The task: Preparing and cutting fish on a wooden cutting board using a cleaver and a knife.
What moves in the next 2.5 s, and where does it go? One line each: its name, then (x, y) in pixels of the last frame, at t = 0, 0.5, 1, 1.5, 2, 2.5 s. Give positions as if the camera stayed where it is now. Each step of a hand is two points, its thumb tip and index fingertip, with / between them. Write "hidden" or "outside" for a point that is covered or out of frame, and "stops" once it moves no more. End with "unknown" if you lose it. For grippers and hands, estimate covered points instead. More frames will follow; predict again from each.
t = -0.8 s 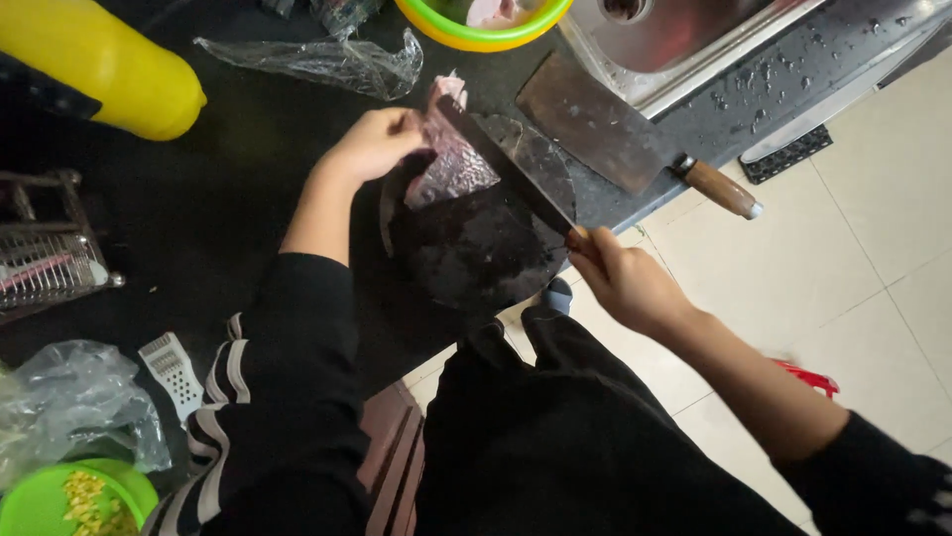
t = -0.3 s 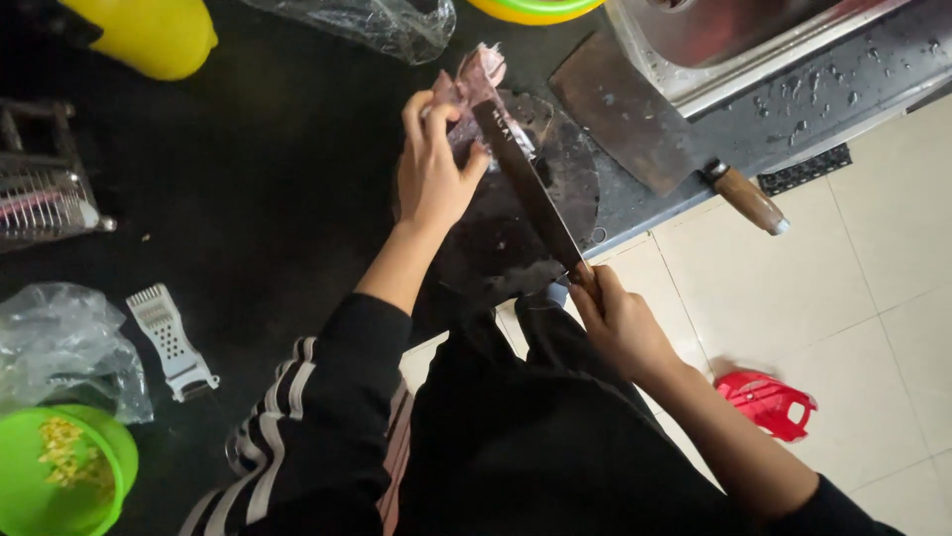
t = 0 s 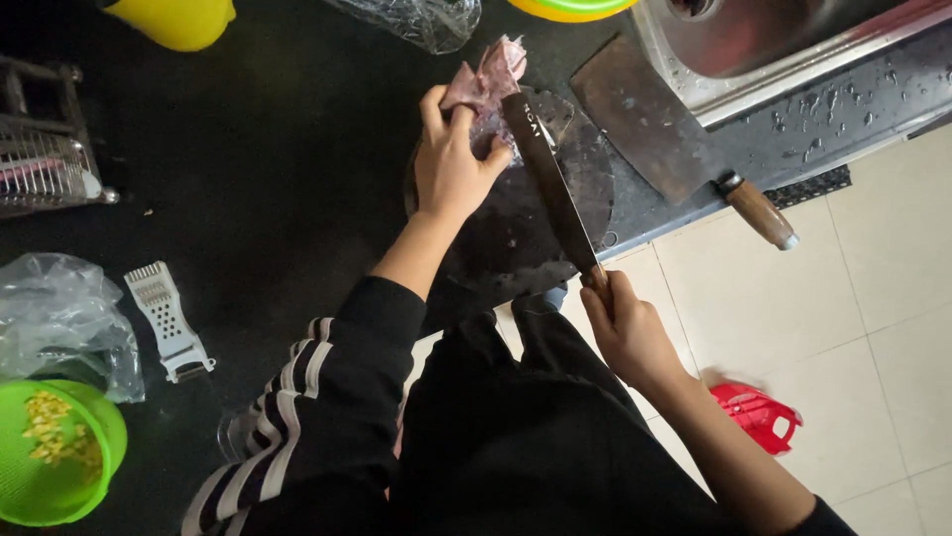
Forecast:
long dark kitchen knife: (558, 194) (546, 167) (487, 90) (501, 111) (504, 121) (523, 148)
right hand: (587, 294)/(607, 309) (583, 263)/(605, 268) (518, 152)/(540, 156) (533, 185)/(556, 187) (540, 187)/(563, 196) (570, 239)/(589, 234)

